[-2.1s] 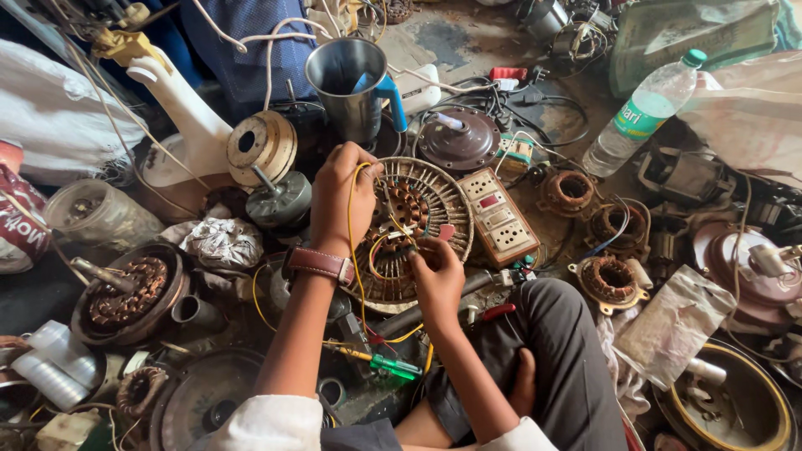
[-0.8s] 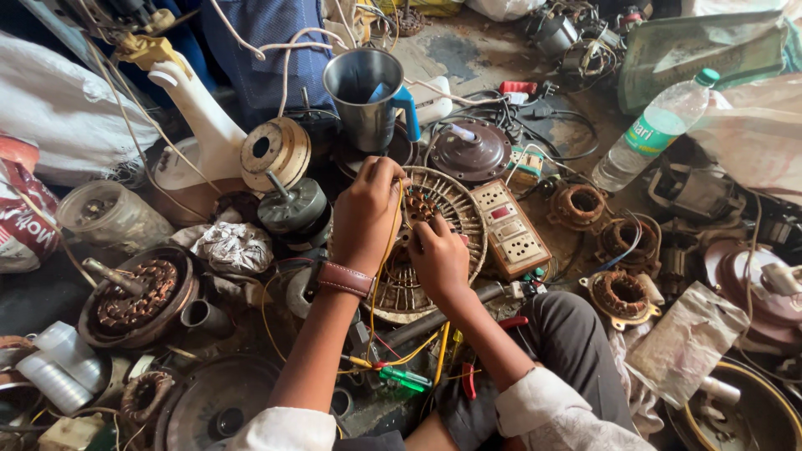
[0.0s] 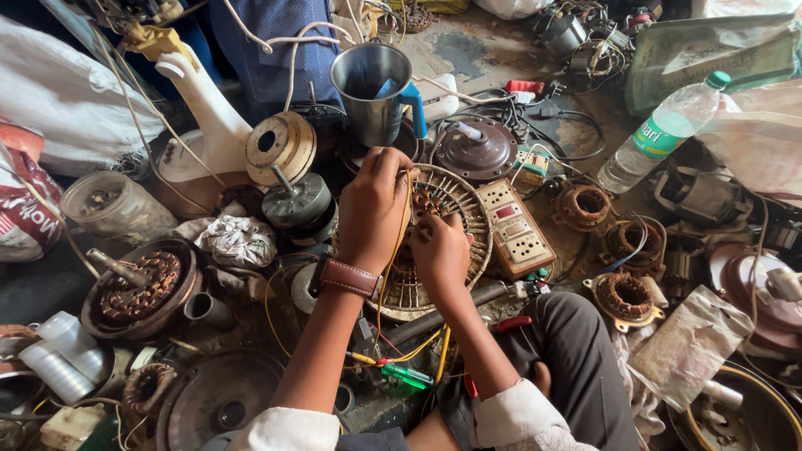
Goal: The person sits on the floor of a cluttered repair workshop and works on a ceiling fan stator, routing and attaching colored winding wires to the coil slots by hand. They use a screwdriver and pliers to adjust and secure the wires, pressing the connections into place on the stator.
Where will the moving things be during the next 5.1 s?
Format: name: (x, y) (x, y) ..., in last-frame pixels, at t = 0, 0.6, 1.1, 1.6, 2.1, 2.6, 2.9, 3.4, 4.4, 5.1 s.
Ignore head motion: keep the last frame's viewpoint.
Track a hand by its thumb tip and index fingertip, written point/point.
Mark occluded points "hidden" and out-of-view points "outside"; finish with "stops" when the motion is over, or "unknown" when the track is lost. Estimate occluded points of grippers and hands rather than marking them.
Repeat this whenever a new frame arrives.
yellow wire: (382, 282) (381, 280) (386, 276) (378, 278) (375, 281) (367, 274) (366, 273) (366, 277) (365, 276) (364, 268)
right hand: (412, 230)/(421, 223) (411, 222)/(419, 218) (417, 228)/(425, 223) (419, 229)/(434, 218) (434, 241)/(441, 231) (422, 230)/(427, 227) (422, 234)/(428, 226) (415, 238)/(424, 230) (414, 247)/(432, 236) (422, 248)/(425, 233)

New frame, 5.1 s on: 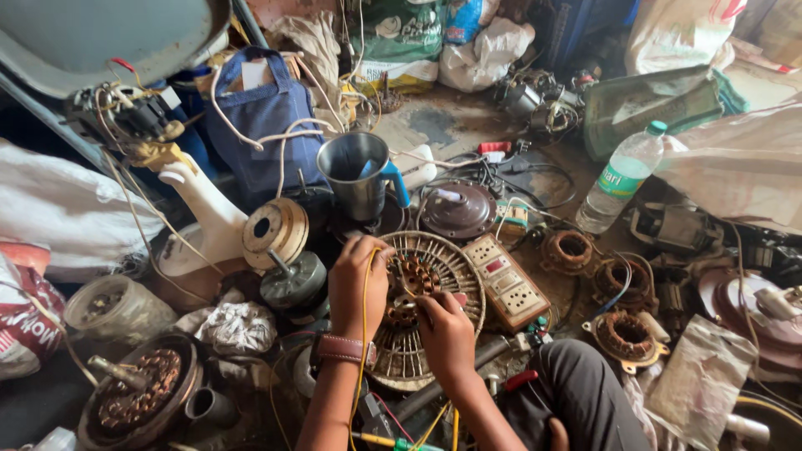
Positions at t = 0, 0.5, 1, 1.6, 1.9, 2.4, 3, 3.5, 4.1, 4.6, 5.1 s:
yellow wire: (363, 341) (362, 349) (355, 349) (351, 343) (365, 352) (377, 351) (383, 351) (384, 350) (376, 348) (339, 361) (359, 354)
left hand: (387, 247)/(383, 250) (385, 245)/(382, 246) (381, 239)/(376, 240) (379, 234)/(374, 236) (396, 245)/(379, 238) (396, 256)/(392, 257) (399, 252)/(391, 254) (399, 250)/(391, 251) (392, 253)/(386, 250) (386, 266)/(386, 253) (375, 243)/(376, 240)
right hand: (419, 312)/(420, 297) (417, 306)/(421, 298) (425, 304)/(414, 281) (418, 302)/(412, 292) (406, 312)/(413, 290) (400, 311)/(412, 297) (397, 304)/(410, 289) (400, 304)/(417, 297) (400, 304)/(411, 294) (412, 305)/(416, 284) (387, 261)/(382, 253)

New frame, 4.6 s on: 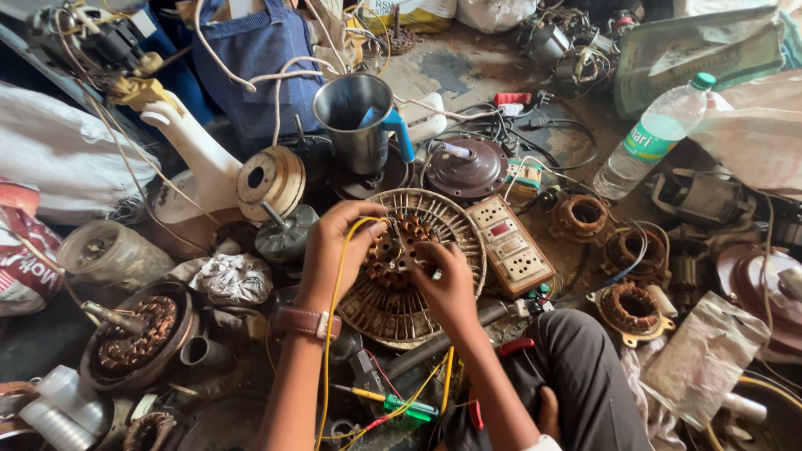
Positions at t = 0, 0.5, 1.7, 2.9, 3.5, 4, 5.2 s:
yellow wire: (330, 319) (351, 313) (347, 264) (274, 281) (271, 295) (272, 297) (292, 269)
left hand: (383, 224)/(383, 210) (370, 199)/(372, 197) (326, 107)/(332, 108) (384, 204)/(380, 195) (393, 213)/(384, 195) (394, 208)/(384, 201) (384, 207)/(379, 203)
right hand: (410, 265)/(415, 243) (385, 218)/(380, 210) (374, 201)/(367, 194) (397, 198)/(391, 196) (393, 203)/(395, 193) (407, 206)/(415, 192) (392, 247)/(403, 232)

